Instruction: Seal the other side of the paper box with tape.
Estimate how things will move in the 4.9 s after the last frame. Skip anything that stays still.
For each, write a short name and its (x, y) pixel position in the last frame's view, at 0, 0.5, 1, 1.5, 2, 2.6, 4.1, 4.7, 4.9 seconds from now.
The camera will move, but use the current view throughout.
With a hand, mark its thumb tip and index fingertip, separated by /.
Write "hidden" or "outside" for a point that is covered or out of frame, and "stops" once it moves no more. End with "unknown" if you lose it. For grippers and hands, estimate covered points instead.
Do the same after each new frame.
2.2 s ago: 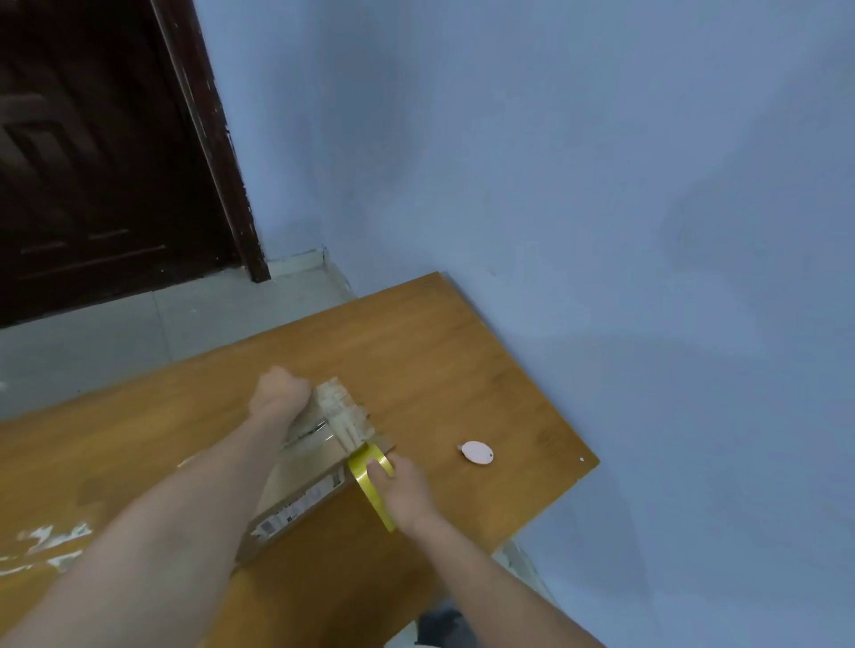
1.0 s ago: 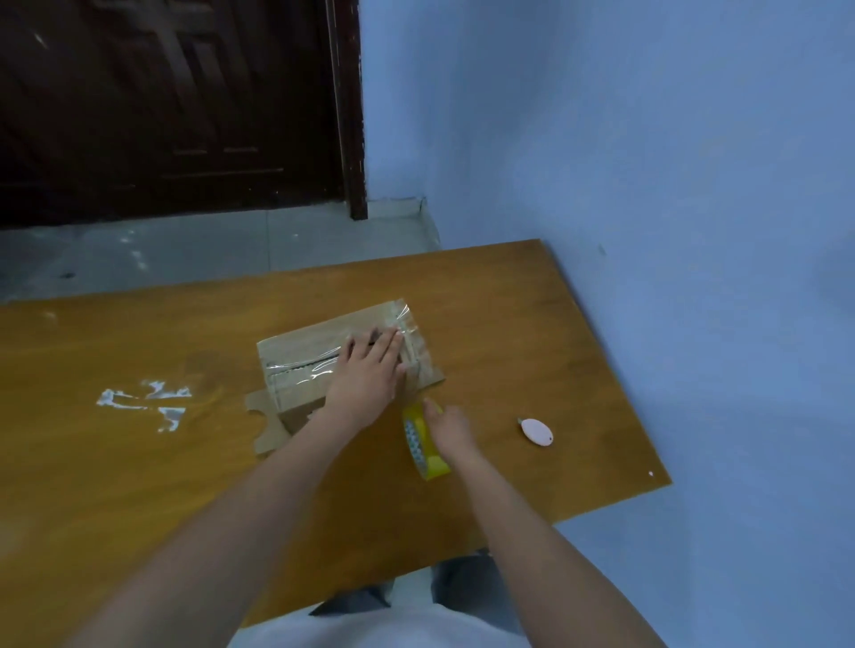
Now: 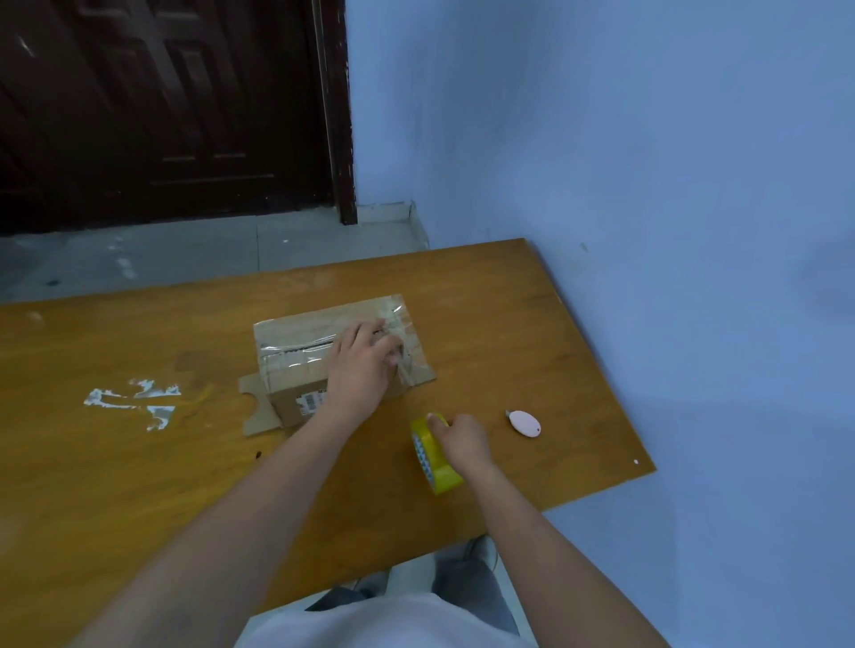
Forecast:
small pink oval cutter: (524, 424) (524, 424) (524, 424) (523, 419) (508, 405) (442, 382) (497, 381) (492, 429) (499, 435)
left hand: (389, 354)/(397, 344) (433, 419)/(403, 347) (438, 437)/(400, 344) (439, 435)/(396, 342) (438, 431)/(395, 340) stops
right hand: (428, 413)/(451, 433) (428, 416)/(434, 436) (419, 417)/(431, 433) (509, 421)/(535, 404) (504, 401)/(509, 406) (428, 386)/(435, 372) (488, 378)/(506, 378) (482, 423)/(500, 419) (448, 387)/(464, 379)

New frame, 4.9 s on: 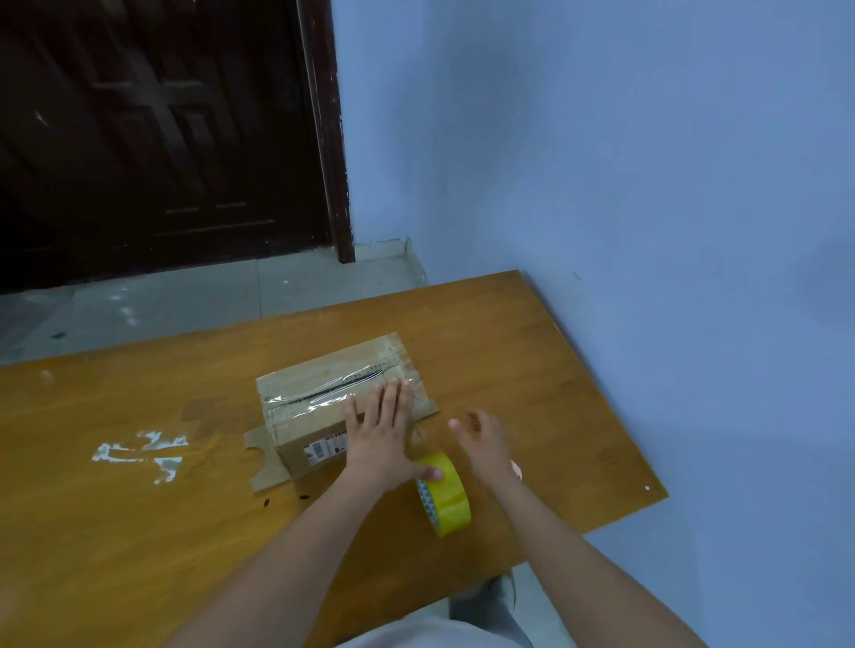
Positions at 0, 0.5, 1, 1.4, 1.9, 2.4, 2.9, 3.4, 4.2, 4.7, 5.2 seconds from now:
yellow tape roll: (442, 494) (440, 499) (443, 505) (449, 491) (571, 386) (527, 385) (515, 396) stops
left hand: (446, 465)/(400, 377) (435, 442)/(406, 377) (408, 404)/(407, 388) (395, 418)/(399, 395) (387, 440)/(399, 396) (399, 432)/(402, 394) (399, 429)/(402, 392) (414, 416)/(404, 389) (367, 377)/(351, 366) (354, 386)/(325, 358) (354, 386)/(324, 358)
right hand: (453, 423)/(468, 413) (422, 440)/(419, 435) (427, 448)/(424, 447) (470, 447)/(463, 443) (560, 357)/(551, 357) (483, 403)/(473, 399) (490, 408)/(456, 378) (489, 397)/(475, 346) (407, 366)/(395, 349) (393, 372)/(389, 350) (395, 376)/(392, 348)

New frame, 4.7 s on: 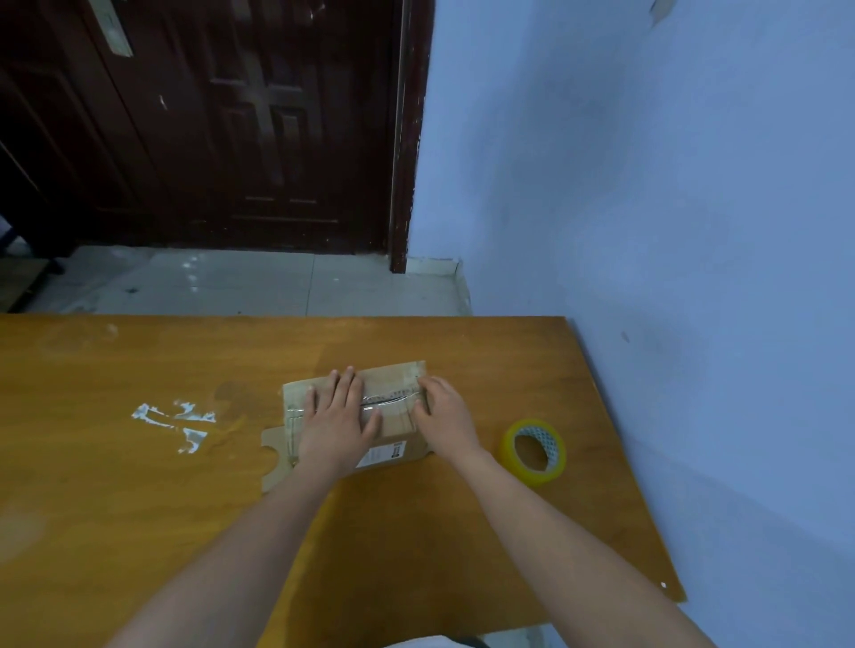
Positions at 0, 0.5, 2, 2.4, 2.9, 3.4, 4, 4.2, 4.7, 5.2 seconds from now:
right hand: (417, 399)/(418, 376) (418, 404)/(422, 375) (421, 363)/(412, 367) (420, 364)/(420, 366) (427, 366)/(424, 375) (449, 381)/(429, 377) (427, 429)/(429, 413) (426, 425)/(429, 417) (428, 425)/(431, 418) (423, 418)/(437, 411)

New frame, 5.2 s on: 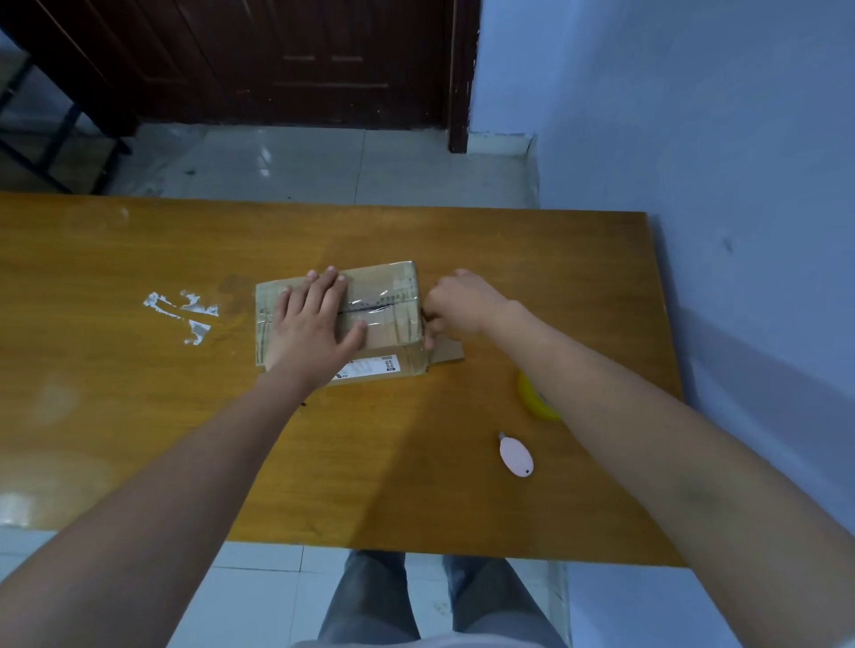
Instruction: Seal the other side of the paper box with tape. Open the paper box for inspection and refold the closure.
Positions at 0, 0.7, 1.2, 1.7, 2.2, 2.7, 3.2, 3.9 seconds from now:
brown cardboard box: (341, 323) (340, 324) (339, 321) (344, 327) (347, 298) (373, 160) (380, 195) (389, 297)
left hand: (362, 320)/(339, 277) (361, 321)/(339, 278) (362, 319)/(340, 275) (240, 294)/(229, 279) (246, 237)/(272, 276) (276, 178)/(289, 186) (294, 270)/(285, 249) (313, 341)/(317, 335)
right hand: (420, 334)/(438, 328) (429, 351)/(433, 350) (426, 333)/(446, 342) (424, 266)/(432, 290) (435, 220)/(423, 261) (472, 171)/(477, 179) (467, 271)/(473, 256) (458, 360)/(458, 357)

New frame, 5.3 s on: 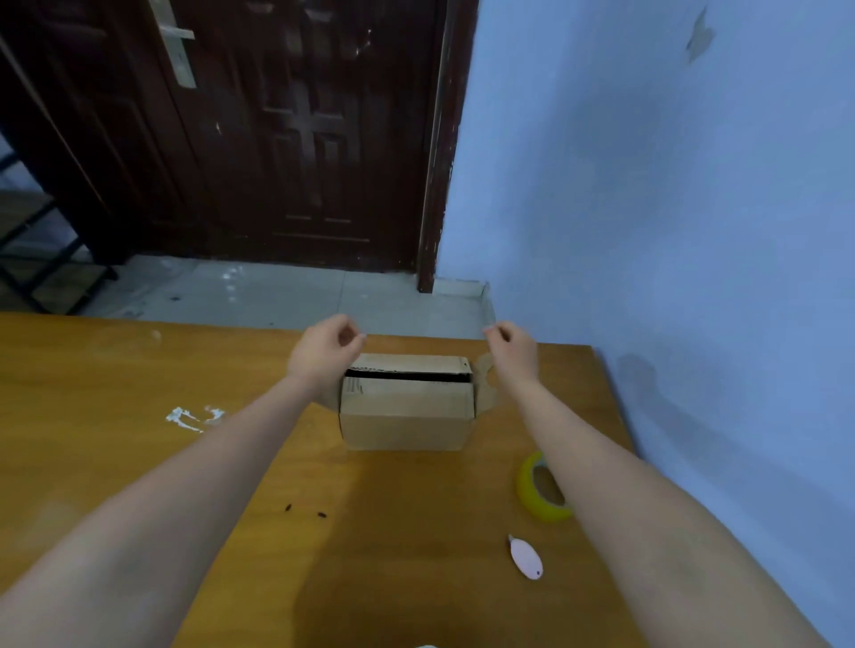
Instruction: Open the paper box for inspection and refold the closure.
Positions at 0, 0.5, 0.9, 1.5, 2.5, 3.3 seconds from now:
brown cardboard box: (407, 399) (409, 395) (405, 388) (399, 380) (403, 378) (408, 387)
left hand: (367, 336)/(363, 339) (397, 404)/(395, 392) (391, 397)/(411, 362) (376, 437)/(410, 413) (395, 391)/(369, 374) (379, 391)/(343, 328)
right hand: (486, 330)/(480, 344) (429, 392)/(427, 375) (419, 368)/(422, 334) (413, 353)/(422, 330) (442, 363)/(449, 362) (442, 344)/(447, 333)

